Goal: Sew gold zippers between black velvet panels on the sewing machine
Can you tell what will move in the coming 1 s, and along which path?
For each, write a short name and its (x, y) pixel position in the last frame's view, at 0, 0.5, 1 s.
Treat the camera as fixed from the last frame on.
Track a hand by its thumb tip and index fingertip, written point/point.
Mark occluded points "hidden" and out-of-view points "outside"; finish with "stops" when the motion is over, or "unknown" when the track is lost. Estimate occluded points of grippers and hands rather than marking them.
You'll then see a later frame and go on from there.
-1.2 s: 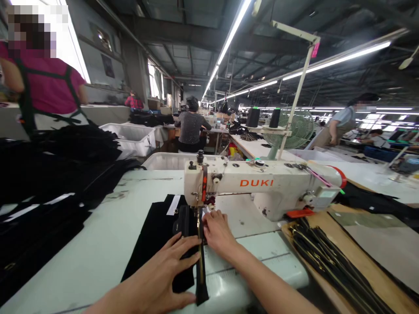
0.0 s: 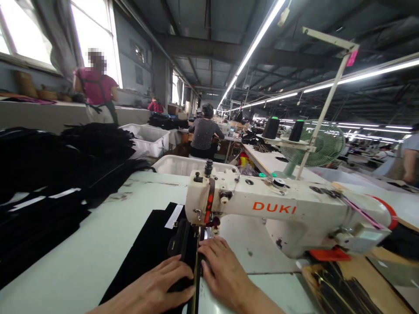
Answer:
black velvet panel with leather tab and white label: (157, 253) (161, 235) (163, 229)
gold zipper on black tape: (196, 275) (197, 259) (196, 252)
left hand: outside/(207, 297) (172, 308)/(202, 262) (182, 278)/(200, 261)
right hand: (204, 267)/(194, 258) (207, 259)/(197, 246) (205, 273)/(193, 274)

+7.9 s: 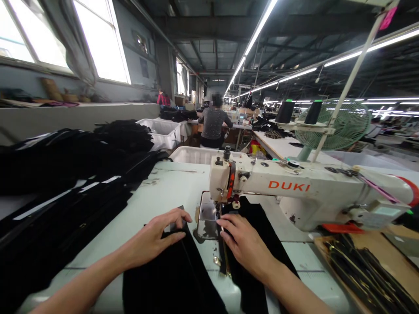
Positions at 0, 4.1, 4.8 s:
black velvet panel with leather tab and white label: (259, 253) (258, 235) (252, 232)
plain black velvet panel with strip: (168, 277) (192, 236) (189, 229)
left hand: (185, 231)/(178, 235) (217, 229)/(224, 228) (219, 247)/(225, 223)
right hand: (222, 234)/(214, 227) (230, 241)/(234, 256) (230, 244)/(218, 226)

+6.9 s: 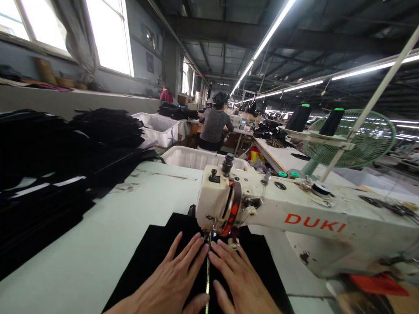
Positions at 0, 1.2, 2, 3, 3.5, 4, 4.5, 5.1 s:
black velvet panel with leather tab and white label: (251, 273) outside outside outside (257, 291) (252, 267) (254, 251) (251, 246)
plain black velvet panel with strip: (160, 266) outside outside outside (156, 282) (164, 253) (171, 236) (171, 225)
gold zipper on black tape: (208, 279) (215, 289) (215, 313) (209, 301) (209, 276) (209, 258) (210, 238) hidden
left hand: (200, 294)/(213, 250) outside outside outside unknown
right hand: (225, 280)/(205, 254) outside outside outside unknown

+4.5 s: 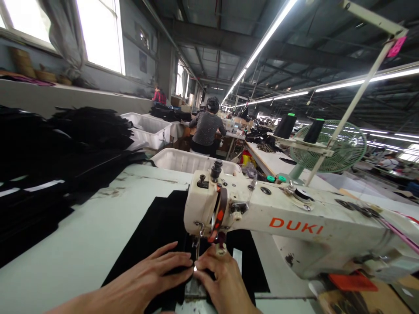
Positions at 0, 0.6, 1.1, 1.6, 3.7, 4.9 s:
black velvet panel with leather tab and white label: (242, 256) (239, 251) (235, 245) (240, 249) (167, 206) hidden
plain black velvet panel with strip: (157, 244) (159, 232) (158, 234) (158, 233) (99, 246) hidden
gold zipper on black tape: (198, 244) hidden hidden hidden (145, 217) hidden
left hand: outside/(193, 271) (177, 282)/(201, 255) (178, 280)/(199, 257) (178, 283)/(200, 265) (160, 231)/(167, 219) unknown
right hand: (198, 271)/(195, 273) (204, 254)/(202, 235) (208, 240)/(200, 231) (200, 260)/(194, 250) unknown

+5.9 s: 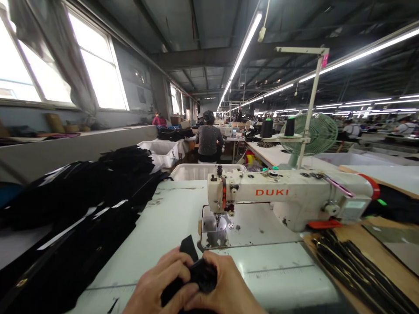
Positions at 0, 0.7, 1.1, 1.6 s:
black velvet panel with leather tab and white label: (206, 279) (213, 294) (212, 288) (207, 285)
plain black velvet panel with strip: (180, 281) (187, 284) (185, 281) (180, 268)
gold zipper on black tape: hidden (205, 259) (201, 255) (196, 251)
left hand: (194, 284)/(186, 292) (190, 261)/(179, 280) unknown
right hand: outside/(202, 284) (211, 279)/(212, 268) (213, 267)/(208, 264) (205, 265)/(208, 270)

